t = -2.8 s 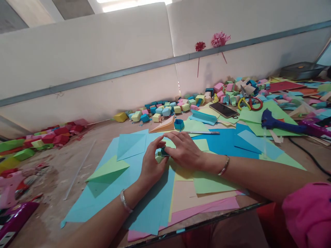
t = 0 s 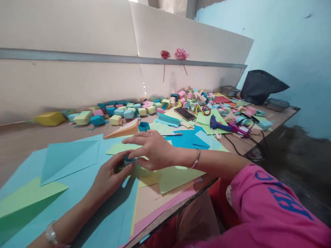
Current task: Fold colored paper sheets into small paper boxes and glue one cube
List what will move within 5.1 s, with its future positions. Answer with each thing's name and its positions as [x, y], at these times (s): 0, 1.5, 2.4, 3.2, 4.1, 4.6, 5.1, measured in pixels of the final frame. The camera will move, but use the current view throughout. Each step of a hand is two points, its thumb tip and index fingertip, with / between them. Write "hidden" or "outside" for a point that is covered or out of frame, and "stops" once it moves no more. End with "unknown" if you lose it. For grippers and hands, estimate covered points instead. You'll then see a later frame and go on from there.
light blue folded paper piece: [129, 159] [136, 159] [119, 151] [123, 153] [123, 154] [121, 152] [124, 153]
blue hot glue gun: [219, 125] hidden [152, 149] [151, 150] [151, 150] [151, 149] [153, 142]
left hand: [134, 164]/[134, 155] [135, 163]/[137, 157] [119, 157]/[125, 154] [120, 159]/[127, 156] [121, 159]/[128, 157] [120, 158]/[126, 157] [121, 158]/[129, 155]

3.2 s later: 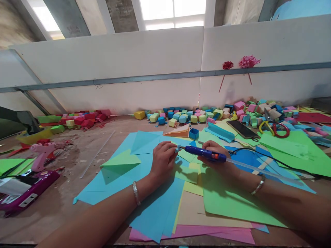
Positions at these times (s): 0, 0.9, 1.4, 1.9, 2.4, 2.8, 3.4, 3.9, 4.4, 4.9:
light blue folded paper piece: [178, 148] [178, 149] [177, 147] [179, 148] [177, 144] [178, 143] [214, 133] [212, 132] [207, 133] [202, 135]
blue hot glue gun: [206, 154] [205, 154] [205, 153] [208, 147] [305, 143] [311, 161] stops
left hand: [176, 152]/[180, 152] [176, 153]/[181, 153] [176, 152]/[180, 152] [176, 152]/[182, 151] [176, 149]/[180, 148] [177, 147]/[175, 146] [193, 136]/[189, 130] [194, 137]/[195, 128] [193, 141]/[192, 131] [196, 144]/[193, 135]
right hand: [199, 158]/[205, 161] [200, 156]/[206, 160] [204, 158]/[208, 161] [203, 148]/[208, 153] [315, 152]/[309, 141] [230, 141]/[226, 140] [210, 124]/[210, 124] [208, 131]/[207, 132] [206, 135]/[204, 137] [203, 136]/[200, 135]

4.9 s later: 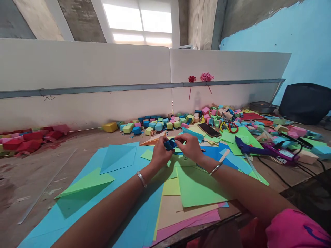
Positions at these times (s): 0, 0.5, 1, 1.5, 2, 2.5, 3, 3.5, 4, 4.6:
dark blue paper box: [170, 145] [174, 145] [176, 145] [176, 144] [176, 144] [176, 145] [175, 145] [175, 147] stops
left hand: [173, 151]/[168, 142] [177, 153]/[173, 141] [174, 156]/[179, 146] [174, 156]/[177, 148] [174, 155]/[177, 148] [174, 156]/[178, 149] [174, 156]/[177, 149] [173, 157]/[176, 152] [174, 153]/[173, 145] [172, 153]/[168, 145]
right hand: [177, 142]/[174, 141] [178, 145]/[177, 147] [180, 144]/[180, 148] [182, 142]/[181, 147] [181, 142]/[180, 147] [179, 141]/[180, 146] [178, 141]/[180, 146] [178, 143]/[179, 148] stops

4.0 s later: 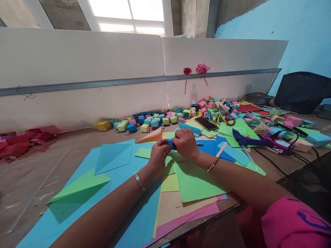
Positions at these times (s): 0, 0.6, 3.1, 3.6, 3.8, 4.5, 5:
light blue folded paper piece: hidden hidden [178, 149] [176, 149] [175, 148] [175, 139] [175, 137]
dark blue paper box: [171, 144] [171, 145] [167, 142] [165, 142] [164, 141] [164, 138] [165, 139]
left hand: [171, 149]/[169, 141] [169, 149]/[165, 141] [164, 147]/[166, 136] [163, 147]/[164, 135] [162, 146]/[163, 135] [163, 145]/[162, 132] [163, 146]/[170, 132]
right hand: [175, 140]/[176, 144] [175, 142]/[176, 145] [177, 125]/[181, 138] [172, 144]/[174, 135] [182, 159]/[177, 143] [176, 144]/[176, 137] [174, 139]/[174, 135]

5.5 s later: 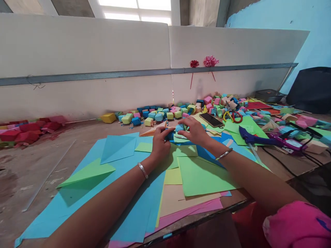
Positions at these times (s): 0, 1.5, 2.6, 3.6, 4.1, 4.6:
light blue folded paper piece: [179, 128] [181, 128] [174, 133] [175, 130] [176, 131] [177, 132]
left hand: [166, 141]/[176, 128] [171, 138]/[169, 126] [171, 136]/[167, 124] [166, 129]/[166, 124] [168, 132]/[168, 123] [169, 132]/[168, 123]
right hand: [178, 132]/[178, 126] [177, 129]/[179, 125] [173, 136]/[175, 130] stops

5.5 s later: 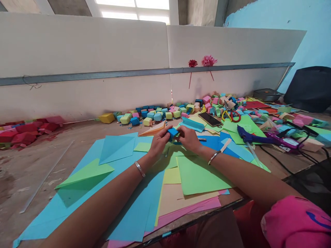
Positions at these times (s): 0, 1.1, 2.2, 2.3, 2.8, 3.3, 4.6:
dark blue paper box: [173, 133] hidden [171, 118] [171, 119] [172, 117] [174, 117] [175, 116]
right hand: [175, 137]/[176, 134] [168, 149]/[169, 151] [167, 149]/[169, 151] [167, 149]/[169, 151] stops

